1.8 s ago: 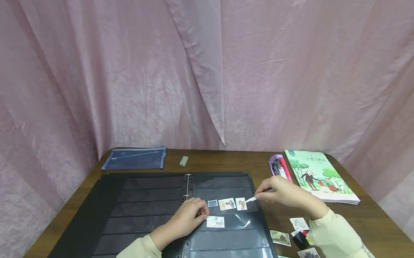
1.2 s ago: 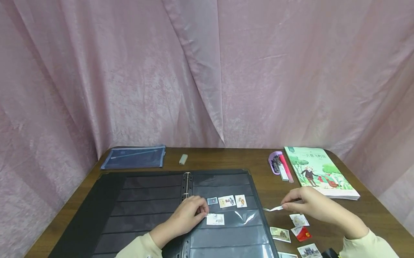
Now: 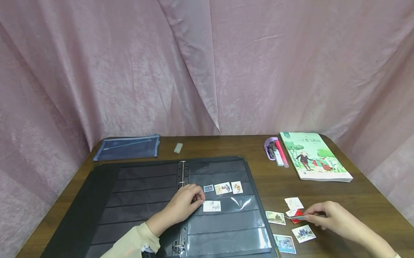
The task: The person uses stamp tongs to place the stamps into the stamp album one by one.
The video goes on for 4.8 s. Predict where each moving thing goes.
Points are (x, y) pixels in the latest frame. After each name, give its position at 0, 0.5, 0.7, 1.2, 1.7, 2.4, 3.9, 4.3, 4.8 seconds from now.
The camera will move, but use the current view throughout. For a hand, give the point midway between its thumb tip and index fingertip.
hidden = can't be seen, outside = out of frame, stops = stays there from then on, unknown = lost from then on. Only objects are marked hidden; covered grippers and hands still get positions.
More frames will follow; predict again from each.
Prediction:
metal stamp tongs: (302, 217) (299, 217) (299, 217) (303, 210) (301, 199) (280, 185) (251, 183) (252, 187) (255, 191)
stamp with olive-green building: (276, 218) (275, 219) (275, 221) (279, 215) (276, 205) (257, 192) (237, 193) (236, 198) (239, 201)
right hand: (302, 218) (298, 218) (297, 218) (303, 211) (300, 200) (279, 186) (251, 182) (251, 187) (255, 190)

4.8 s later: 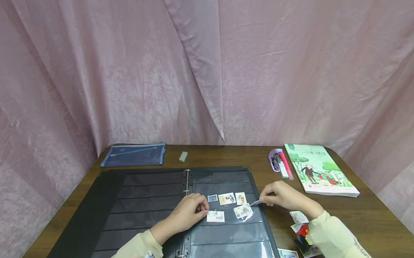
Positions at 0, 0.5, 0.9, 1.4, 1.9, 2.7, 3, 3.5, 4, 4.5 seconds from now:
metal stamp tongs: (259, 201) (261, 201) (262, 203) (263, 203) (277, 207) (301, 231) (312, 242) (321, 254) (314, 254) (310, 253)
left hand: (206, 211) (206, 211) (206, 211) (206, 211) (208, 212) (209, 235) stops
right hand: (259, 201) (261, 200) (262, 201) (263, 201) (278, 205) (303, 229) (313, 244) (321, 255) (315, 255) (313, 254)

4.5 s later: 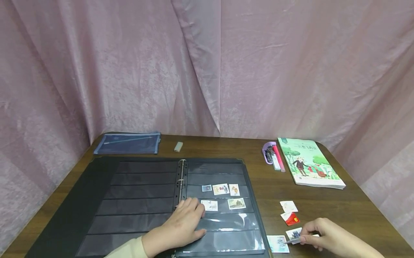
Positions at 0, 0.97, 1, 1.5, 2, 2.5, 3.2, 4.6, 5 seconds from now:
metal stamp tongs: (298, 240) (295, 218) (294, 217) (269, 207) (250, 202) (236, 201) (229, 209) (231, 212) (235, 209)
large blue picture stamp: (278, 244) (273, 222) (272, 221) (248, 210) (230, 205) (217, 206) (212, 217) (213, 223) (213, 222)
left hand: (202, 225) (202, 223) (202, 223) (202, 219) stops
right hand: (300, 241) (298, 219) (296, 218) (271, 208) (250, 203) (236, 202) (230, 209) (232, 211) (235, 208)

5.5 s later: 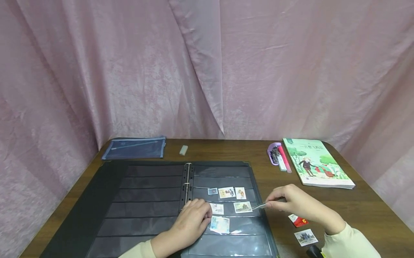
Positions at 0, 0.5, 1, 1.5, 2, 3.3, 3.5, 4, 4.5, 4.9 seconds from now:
metal stamp tongs: (264, 206) (287, 205) (310, 207) (318, 207) (320, 209) (317, 205) (315, 206) (312, 206) (311, 203) (311, 197)
pale white stamp: (297, 207) (297, 207) (297, 207) (297, 207) (297, 207) (294, 205) (294, 205) (291, 208) (288, 204) (285, 198)
right hand: (264, 205) (290, 206) (308, 206) (317, 206) (318, 208) (317, 205) (316, 205) (313, 205) (313, 203) (313, 199)

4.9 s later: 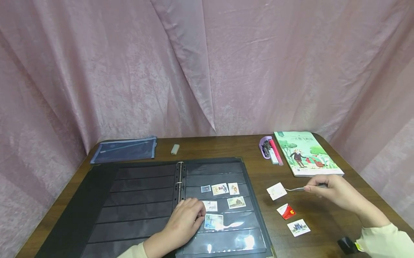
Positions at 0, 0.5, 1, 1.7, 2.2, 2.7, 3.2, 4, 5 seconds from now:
metal stamp tongs: (302, 188) (284, 185) (268, 186) (256, 188) (257, 191) (256, 192) (256, 192) (258, 193) (256, 199)
pale white stamp: (277, 191) (261, 190) (248, 196) (244, 203) (244, 203) (243, 204) (243, 203) (243, 203) (237, 208)
right hand: (304, 190) (285, 185) (268, 185) (259, 185) (258, 189) (257, 191) (257, 191) (260, 191) (256, 199)

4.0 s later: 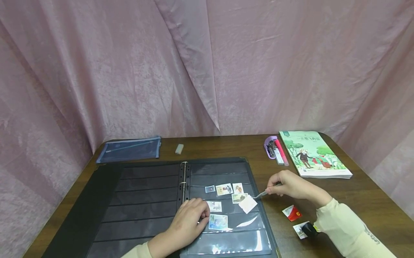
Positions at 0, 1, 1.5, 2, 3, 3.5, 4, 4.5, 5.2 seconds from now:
metal stamp tongs: (263, 193) (261, 200) (263, 208) (262, 204) (256, 193) (251, 191) (253, 191) (256, 191) (278, 197)
pale white stamp: (248, 204) (241, 208) (245, 218) stops
right hand: (265, 192) (261, 200) (265, 208) (264, 203) (257, 193) (250, 191) (254, 190) (258, 190) (280, 196)

